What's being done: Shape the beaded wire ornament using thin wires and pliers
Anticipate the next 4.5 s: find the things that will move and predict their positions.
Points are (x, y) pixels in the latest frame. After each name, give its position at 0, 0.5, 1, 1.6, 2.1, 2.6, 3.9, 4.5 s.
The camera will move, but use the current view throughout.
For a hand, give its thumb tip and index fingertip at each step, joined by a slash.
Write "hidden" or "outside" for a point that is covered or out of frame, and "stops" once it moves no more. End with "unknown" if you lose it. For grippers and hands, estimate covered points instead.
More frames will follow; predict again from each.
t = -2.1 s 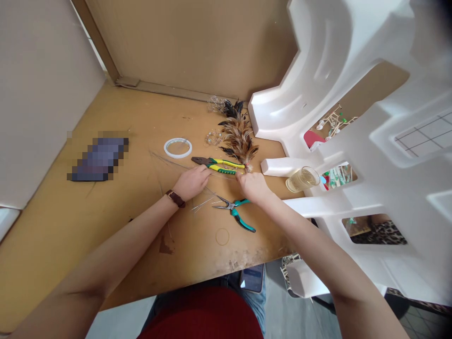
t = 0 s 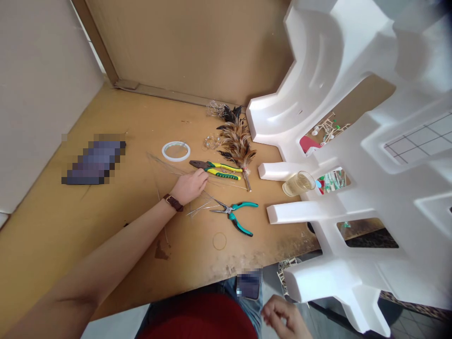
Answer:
right hand: (267, 307)/(264, 326) (250, 265)/(259, 259) (251, 267)/(258, 262) (254, 265)/(260, 259) (254, 267)/(265, 259) (268, 291)/(273, 281) (260, 290)/(262, 278) (254, 282)/(262, 269)

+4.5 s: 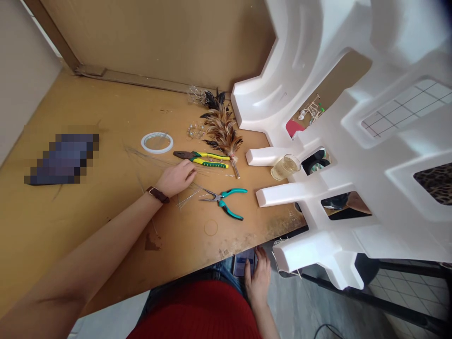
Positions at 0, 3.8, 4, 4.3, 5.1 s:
left hand: (195, 173)/(195, 172) (187, 165)/(188, 168) (181, 185)/(177, 188) (189, 193)/(191, 193) (183, 178)/(182, 176)

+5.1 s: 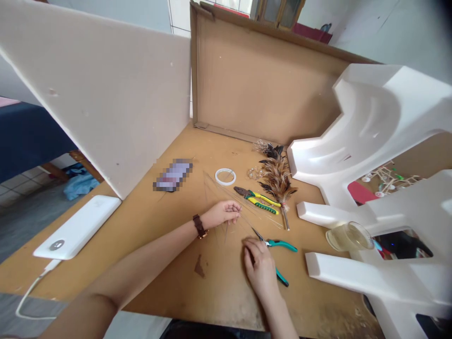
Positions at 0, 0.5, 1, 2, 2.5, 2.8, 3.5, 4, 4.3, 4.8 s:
thin wire with white-taped end: (230, 216) (244, 214) (259, 215) (250, 212) (245, 210) (251, 216) (250, 219) (236, 166) (241, 170) (243, 175)
left hand: (241, 216)/(239, 213) (245, 219)/(244, 219) (242, 214)/(243, 200) (230, 197)/(231, 197) (245, 207)/(248, 206) (249, 215)/(253, 215) (250, 224)/(249, 225) (238, 196)/(237, 196) (240, 199)/(237, 201) (244, 210)/(242, 210)
right hand: (248, 249)/(242, 242) (248, 217)/(245, 213) (258, 217)/(256, 217) (265, 217)/(262, 215) (247, 225)/(243, 223) (245, 224)/(244, 222) (253, 220)/(252, 220) (252, 224)/(248, 224) (244, 232)/(239, 235) (255, 220)/(251, 215)

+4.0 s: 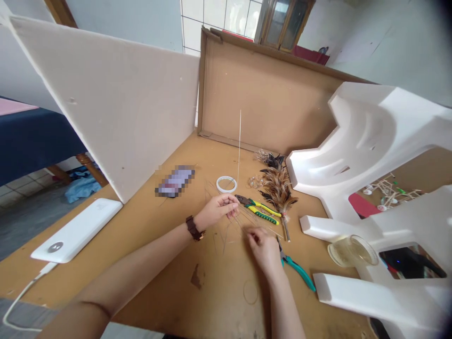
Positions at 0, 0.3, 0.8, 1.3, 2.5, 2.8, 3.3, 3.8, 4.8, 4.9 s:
teal-handled needle-nose pliers: (285, 259) (285, 259) (285, 259) (285, 259) (285, 259) (285, 259) (282, 265) (284, 267) (276, 284) (275, 284)
thin wire with white-taped end: (238, 174) (243, 178) (245, 183) (249, 216) (253, 214) (252, 220) (257, 215) (258, 231) (271, 256) (271, 258)
left hand: (239, 204)/(237, 204) (241, 207)/(238, 209) (244, 219)/(242, 218) (246, 232)/(246, 234) (247, 228)/(247, 229) (250, 234)/(248, 236) (253, 244)/(247, 242) (251, 250)/(249, 248) (261, 279)/(255, 275) (262, 282)/(255, 277)
right hand: (252, 234)/(248, 234) (243, 242)/(238, 245) (255, 229)/(250, 224) (249, 231)/(245, 228) (244, 232)/(243, 235) (245, 241)/(243, 243) (281, 281)/(294, 261) (293, 278)/(284, 267) (293, 318)/(275, 293) (293, 318)/(274, 293)

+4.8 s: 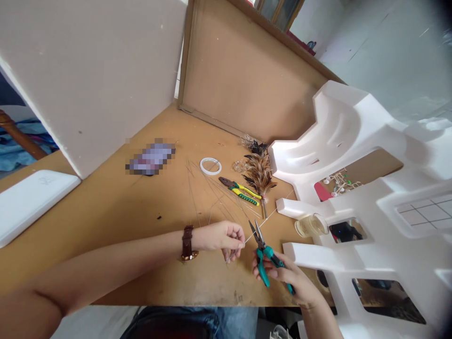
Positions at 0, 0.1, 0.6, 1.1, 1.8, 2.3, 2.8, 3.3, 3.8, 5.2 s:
teal-handled needle-nose pliers: (263, 250) (262, 249) (264, 249) (266, 250) (273, 250) (268, 250) (273, 252) (266, 247) (268, 247) (270, 252)
thin wire with white-taped end: (257, 229) (257, 231) (245, 208) (256, 236) (255, 219) (255, 232) (254, 219) (235, 219) (235, 214) (252, 220)
left hand: (249, 247)/(242, 245) (249, 250)/(241, 247) (242, 217)/(240, 218) (250, 245)/(244, 247) (246, 231)/(241, 233) (247, 239)/(241, 242) (244, 231)/(242, 233) (237, 224)/(234, 225) (236, 214)/(235, 222) (248, 241)/(245, 239)
right hand: (272, 274)/(257, 258) (272, 274)/(257, 258) (272, 273)/(257, 255) (272, 275)/(258, 256) (277, 273)/(264, 255) (274, 274)/(261, 257) (277, 274)/(265, 254) (268, 267)/(258, 252) (269, 264)/(260, 250) (273, 271)/(262, 259)

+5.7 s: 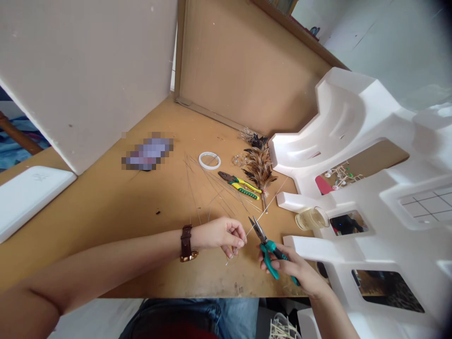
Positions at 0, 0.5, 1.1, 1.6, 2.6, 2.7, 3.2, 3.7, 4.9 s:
teal-handled needle-nose pliers: (266, 245) (263, 245) (263, 245) (262, 245) (260, 246) (261, 246) (260, 246) (257, 243) (252, 228)
thin wire with white-taped end: (256, 222) (256, 231) (256, 231) (257, 232) (256, 233) (256, 233) (256, 235) (253, 231) (248, 217)
left hand: (249, 246)/(243, 243) (250, 251)/(245, 248) (249, 253)/(244, 249) (250, 254)/(244, 250) (249, 255)/(243, 251) (249, 255)/(243, 250) (248, 256)/(242, 252) (246, 254)/(238, 250) (240, 236)/(235, 235)
right hand: (273, 264)/(261, 255) (272, 263)/(259, 256) (271, 264)/(259, 258) (266, 264)/(259, 259) (264, 265)/(259, 260) (263, 266)/(261, 261) (264, 263)/(263, 262) (263, 256)/(261, 252) (257, 239)/(255, 238)

